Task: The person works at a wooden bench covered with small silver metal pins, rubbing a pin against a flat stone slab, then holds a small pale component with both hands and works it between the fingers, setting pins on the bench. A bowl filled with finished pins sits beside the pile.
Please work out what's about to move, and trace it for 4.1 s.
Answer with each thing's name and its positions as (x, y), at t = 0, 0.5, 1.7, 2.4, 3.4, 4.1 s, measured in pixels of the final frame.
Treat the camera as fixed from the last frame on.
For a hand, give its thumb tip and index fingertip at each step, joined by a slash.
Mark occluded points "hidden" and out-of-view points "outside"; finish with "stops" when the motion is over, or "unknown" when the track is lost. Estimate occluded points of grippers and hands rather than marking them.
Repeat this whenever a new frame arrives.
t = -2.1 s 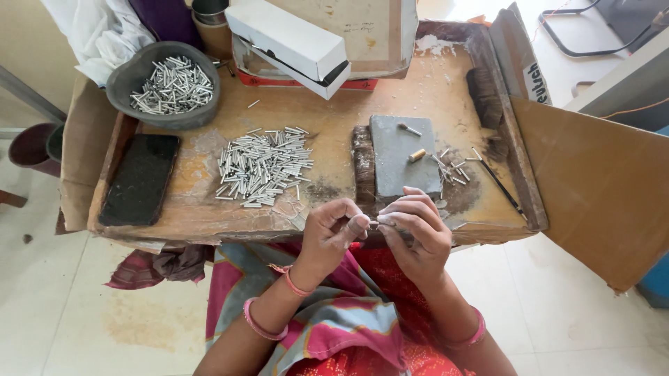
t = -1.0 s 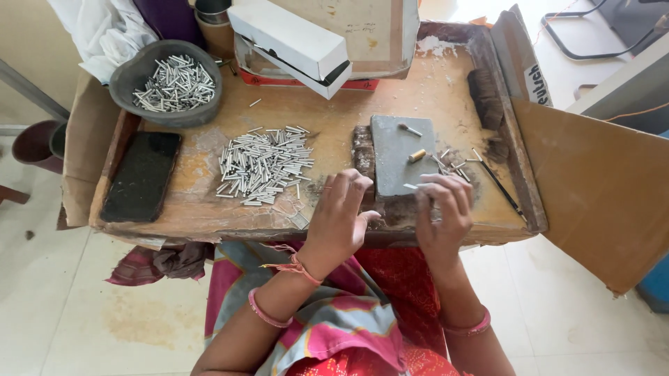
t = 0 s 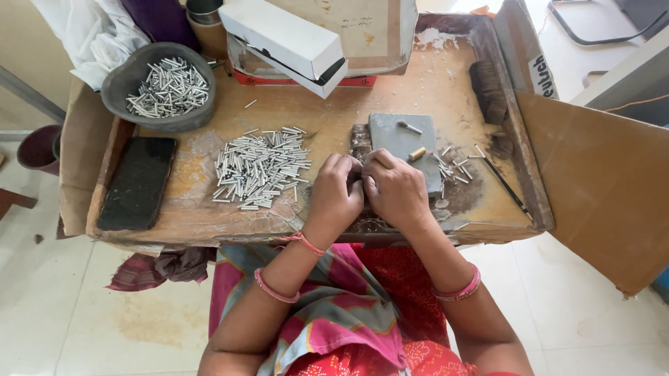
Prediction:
small silver metal pin: hidden hidden hidden (396, 216) (401, 229) (399, 228)
left hand: (354, 179)/(356, 167) (365, 191)/(366, 170) (297, 195)/(303, 188) (387, 221)/(395, 211) (396, 233)/(390, 228) (392, 232)/(386, 229)
right hand: (367, 177)/(368, 172) (390, 186)/(387, 183) (380, 226)/(386, 221) (407, 215)/(403, 218) (419, 232)/(418, 227) (417, 235)/(418, 231)

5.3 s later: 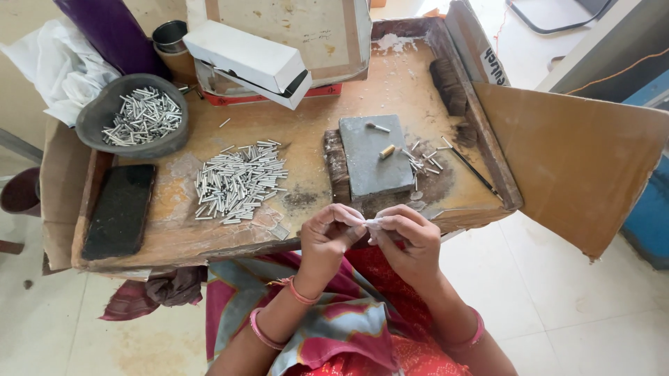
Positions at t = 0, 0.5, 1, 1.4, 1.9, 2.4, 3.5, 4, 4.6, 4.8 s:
small silver metal pin: (370, 222) (374, 226) (374, 229) (358, 225) (336, 219) (349, 226) (428, 169) hidden hidden hidden
left hand: (363, 230)/(357, 227) (367, 228)/(363, 227) (370, 230)/(365, 231) (353, 229)/(349, 228) (330, 221)/(325, 221) (346, 226)/(340, 231) (344, 211)/(341, 196) (328, 216)/(320, 177) (329, 202)/(330, 192) (331, 199)/(330, 192)
right hand: (375, 230)/(377, 225) (382, 234)/(382, 220) (387, 231)/(389, 225) (367, 228)/(368, 219) (346, 224)/(346, 206) (355, 232)/(357, 226) (427, 173)/(429, 170) (346, 203)/(343, 196) (338, 199)/(337, 191) (341, 194)/(342, 185)

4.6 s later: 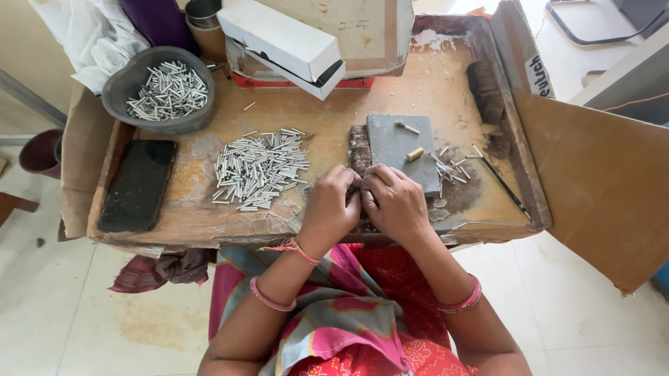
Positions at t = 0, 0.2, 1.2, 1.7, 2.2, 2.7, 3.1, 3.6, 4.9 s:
small silver metal pin: hidden hidden hidden hidden (397, 212) (398, 227) (399, 232) (401, 225) (406, 231)
left hand: (355, 194)/(358, 183) (357, 190)/(357, 183) (375, 214)/(371, 217) (319, 190)/(325, 181) (388, 220)/(395, 211) (392, 241)/(401, 228) (396, 237)/(389, 232) (396, 232)/(388, 229) (401, 232)/(392, 230)
right hand: (365, 192)/(365, 182) (369, 187)/(371, 177) (388, 222)/(390, 215) (380, 220)/(386, 213) (408, 215)/(404, 215) (409, 240)/(407, 229) (417, 234)/(414, 230) (411, 234)/(413, 229) (417, 234)/(423, 229)

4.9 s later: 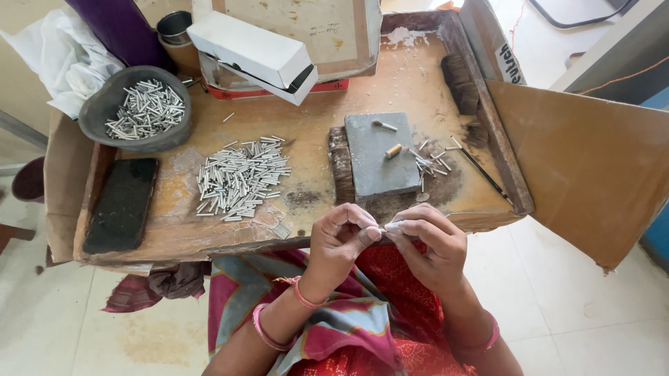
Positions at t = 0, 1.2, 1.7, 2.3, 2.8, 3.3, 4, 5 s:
small silver metal pin: (382, 230) (372, 216) hidden hidden hidden hidden hidden hidden
left hand: (378, 231)/(369, 230) (369, 218)/(361, 222) (341, 203)/(328, 167) (326, 183)/(330, 169) (333, 185)/(334, 175) (360, 221)/(363, 217) (289, 199)/(288, 193) (360, 227)/(365, 219)
right hand: (391, 232)/(396, 227) (375, 219)/(377, 215) (385, 187)/(387, 184) (343, 181)/(343, 175) (356, 180)/(355, 173) (373, 226)/(368, 222) (371, 226)/(369, 221) (383, 220)/(378, 219)

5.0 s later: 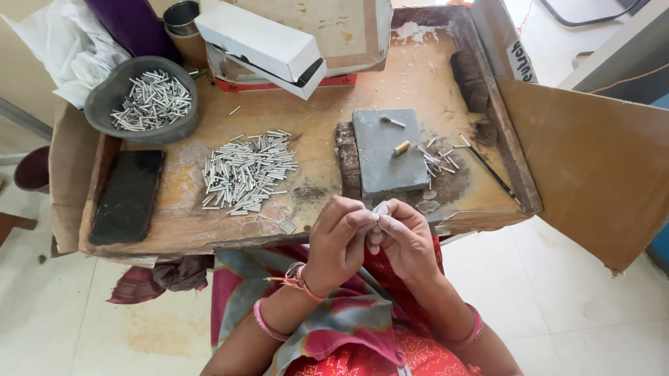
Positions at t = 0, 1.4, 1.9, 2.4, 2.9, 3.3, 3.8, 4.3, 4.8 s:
small silver metal pin: (375, 215) (377, 228) (381, 230) (384, 231) (376, 225) (370, 223) (370, 227) (372, 230) (371, 211)
left hand: (365, 223)/(371, 215) (376, 235)/(367, 232) (375, 233)/(368, 230) (378, 231)/(373, 232) (372, 228)/(362, 226) (364, 225)/(357, 224) (364, 225)/(358, 228) (367, 227)/(363, 231) (371, 213)/(364, 221)
right hand: (388, 216)/(383, 215) (391, 232)/(393, 229) (387, 240)/(391, 208) (397, 233)/(398, 225) (387, 231)/(392, 225) (374, 231)/(388, 196) (376, 228)/(381, 222) (376, 233)/(382, 229) (378, 219)/(381, 212)

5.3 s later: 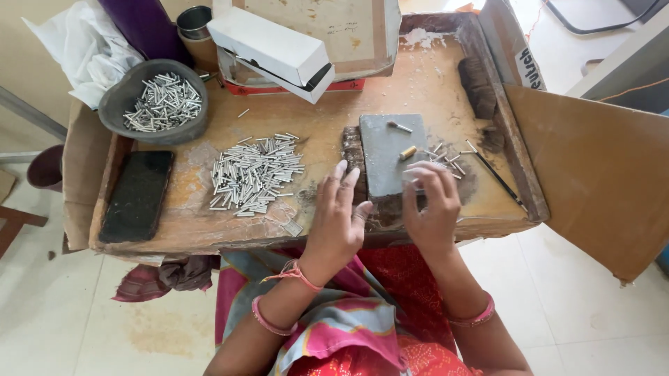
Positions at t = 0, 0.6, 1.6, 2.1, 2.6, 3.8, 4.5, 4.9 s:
left hand: (368, 207)/(353, 170) (343, 192)/(349, 179) (357, 209)/(358, 207) (353, 220)/(351, 220) (312, 203)/(316, 194) (374, 237)/(374, 233) (377, 237)/(367, 234) (375, 234)/(366, 230)
right hand: (410, 177)/(418, 170) (359, 189)/(359, 182) (374, 238)/(372, 235) (370, 227)/(372, 219) (366, 222)/(368, 217) (393, 238)/(394, 231) (392, 237)/(392, 230) (386, 234)/(387, 217)

